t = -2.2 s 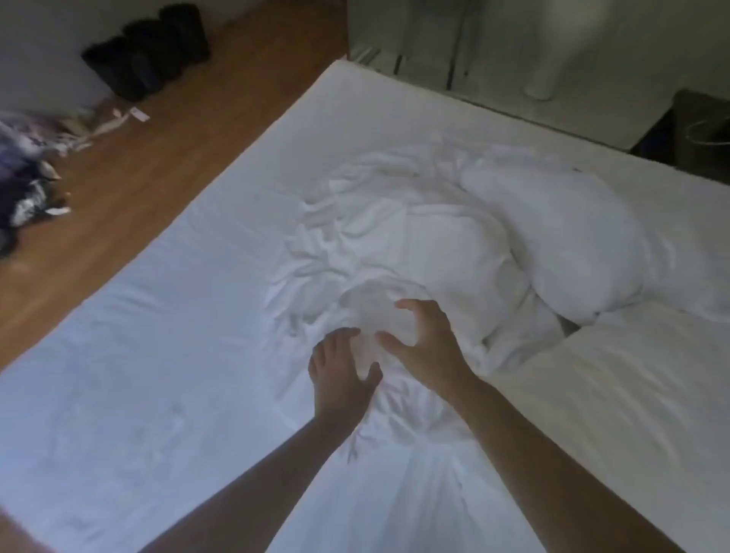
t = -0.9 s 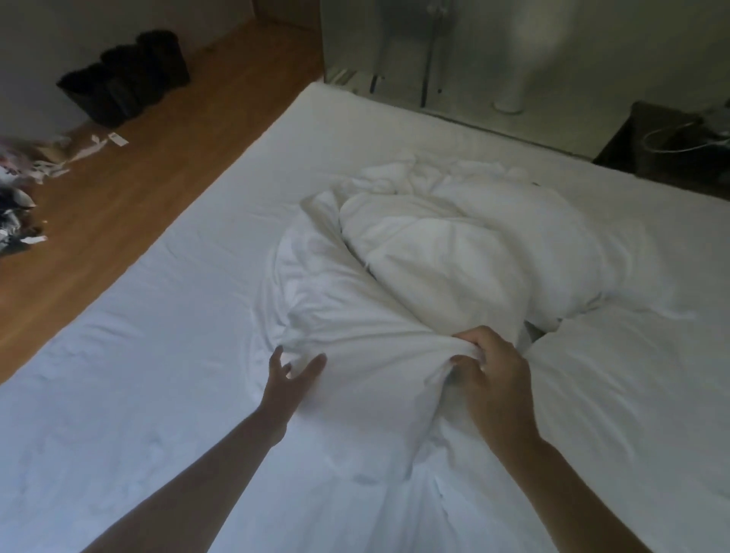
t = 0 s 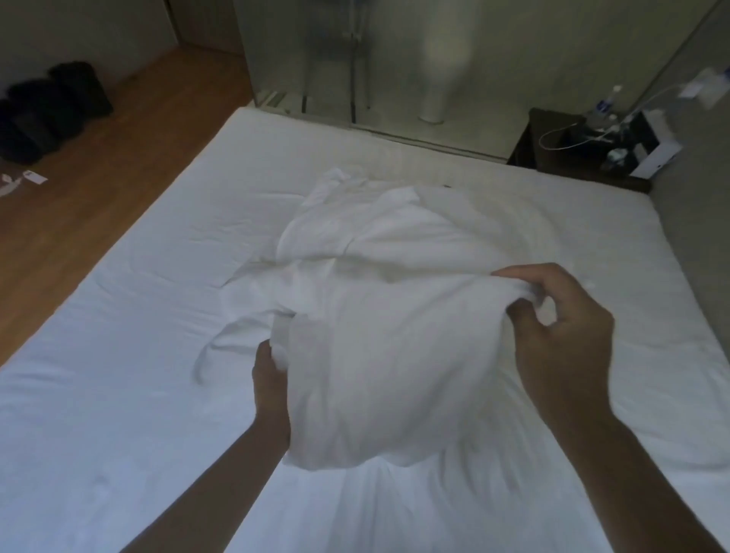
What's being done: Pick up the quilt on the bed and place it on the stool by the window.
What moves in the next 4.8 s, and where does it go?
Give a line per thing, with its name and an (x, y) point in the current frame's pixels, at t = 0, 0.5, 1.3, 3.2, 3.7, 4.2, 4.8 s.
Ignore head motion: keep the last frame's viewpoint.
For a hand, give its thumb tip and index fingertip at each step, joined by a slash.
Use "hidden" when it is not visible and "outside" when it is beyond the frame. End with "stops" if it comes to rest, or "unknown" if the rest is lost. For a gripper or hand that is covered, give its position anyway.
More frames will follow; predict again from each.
white quilt: (376, 319) (366, 309) (375, 308) hidden (358, 298) (365, 289) (319, 311)
white pillow: (529, 368) (529, 368) (515, 377) hidden hidden (640, 109) (452, 218)
left hand: (294, 350)/(292, 357) (430, 367)/(360, 305) (413, 356)/(370, 313) unknown
right hand: (510, 301)/(500, 283) (425, 324)/(422, 293) (429, 428)/(478, 397) unknown

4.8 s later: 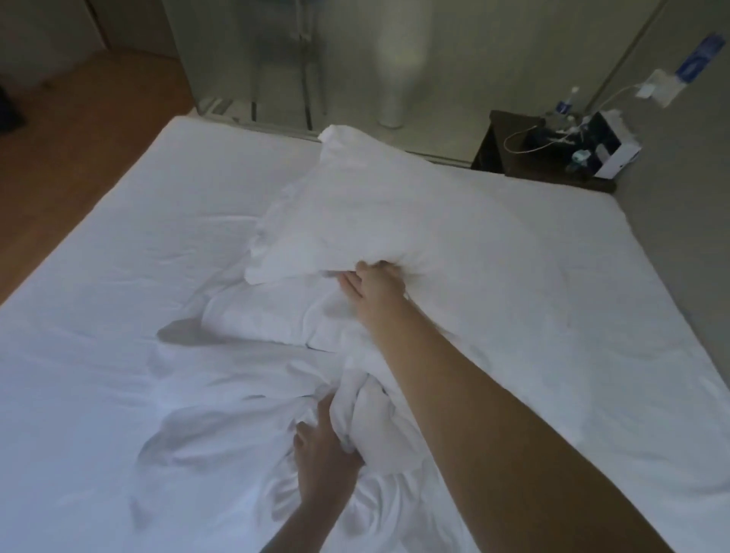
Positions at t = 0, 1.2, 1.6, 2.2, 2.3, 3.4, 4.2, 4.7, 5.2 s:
white quilt: (279, 382) (341, 383) (352, 389) (345, 399) (342, 397) (421, 209) hidden hidden hidden
white pillow: (439, 251) (476, 345) (476, 345) (476, 345) (476, 345) (476, 345) (476, 345) hidden hidden
left hand: (365, 441)/(334, 388) (367, 461)/(344, 411) (369, 460)/(342, 412) (390, 486)/(354, 434) (388, 485)/(353, 435) (484, 51)/outside unknown
right hand: (356, 261)/(363, 256) (470, 466)/(505, 480) (458, 436)/(489, 441) (403, 443)/(448, 422) (409, 444)/(439, 428) outside/(724, 73) unknown

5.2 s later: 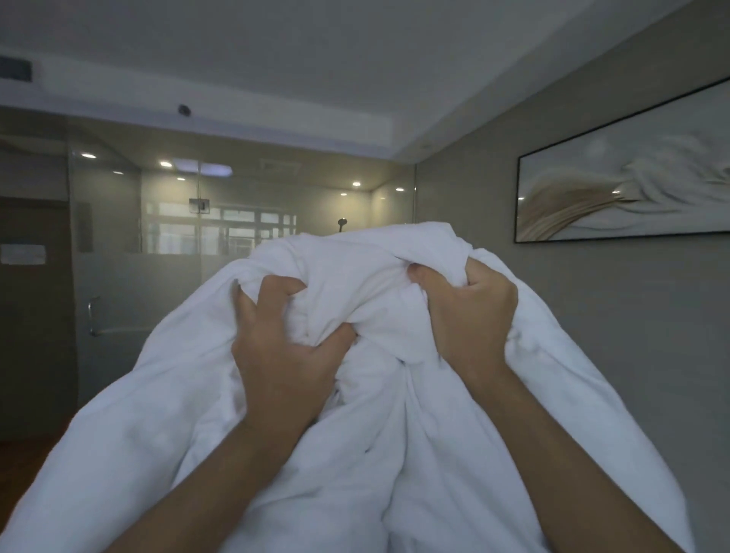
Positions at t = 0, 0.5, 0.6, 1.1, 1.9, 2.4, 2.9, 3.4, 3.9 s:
white quilt: (371, 382) (589, 308) (687, 299) hidden hidden hidden hidden hidden hidden
left hand: (344, 319)/(302, 291) (609, 163)/(530, 107) outside/(658, 42) unknown
right hand: (419, 268)/(464, 301) outside outside unknown

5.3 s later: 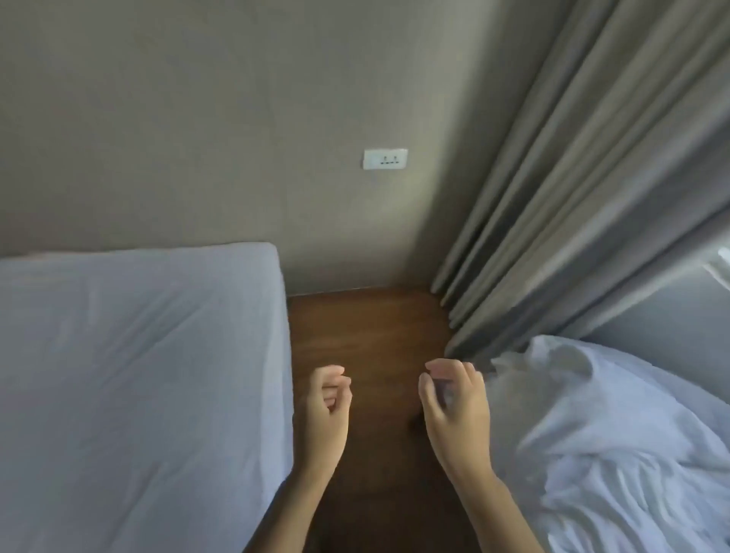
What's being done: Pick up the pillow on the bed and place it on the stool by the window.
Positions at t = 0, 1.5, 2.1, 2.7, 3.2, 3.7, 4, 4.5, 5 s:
left hand: (345, 386)/(346, 373) outside outside outside outside outside outside outside outside
right hand: (425, 377)/(427, 369) outside outside outside outside outside outside outside outside

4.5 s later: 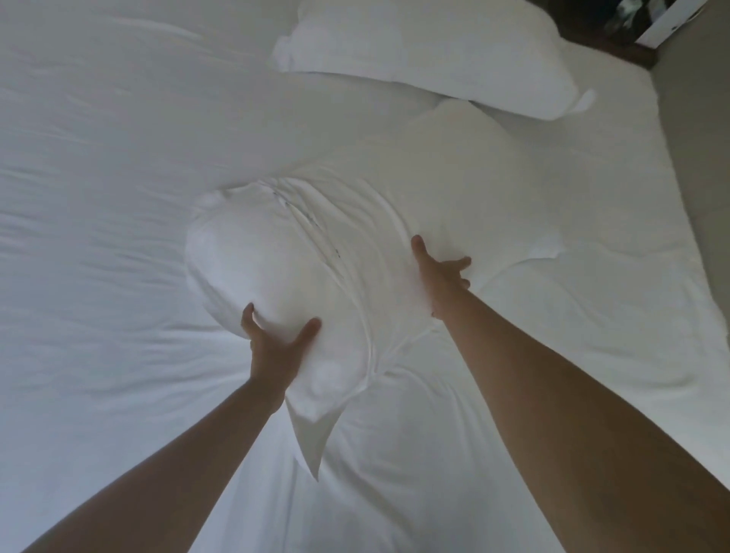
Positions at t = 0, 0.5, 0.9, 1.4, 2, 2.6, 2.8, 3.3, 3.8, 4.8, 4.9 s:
white pillow: (371, 245) (369, 232) (386, 236) hidden hidden hidden hidden hidden hidden hidden hidden
left hand: (320, 320)/(256, 303) (325, 330)/(279, 297) (303, 327)/(242, 269) unknown
right hand: (412, 237)/(471, 261) (424, 262)/(443, 264) (469, 217)/(482, 243) unknown

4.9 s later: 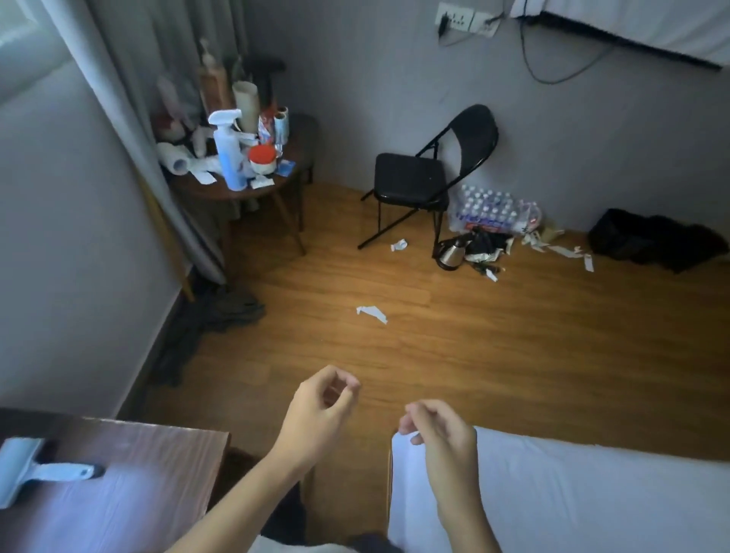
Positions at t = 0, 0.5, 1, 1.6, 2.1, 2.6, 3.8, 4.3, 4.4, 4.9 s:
left hand: (358, 382)/(360, 392) (427, 265)/(430, 270) (577, 235)/(577, 238) outside outside outside outside outside outside outside
right hand: (412, 407)/(404, 415) (473, 278)/(466, 279) (627, 260)/(601, 250) outside outside outside outside outside outside outside

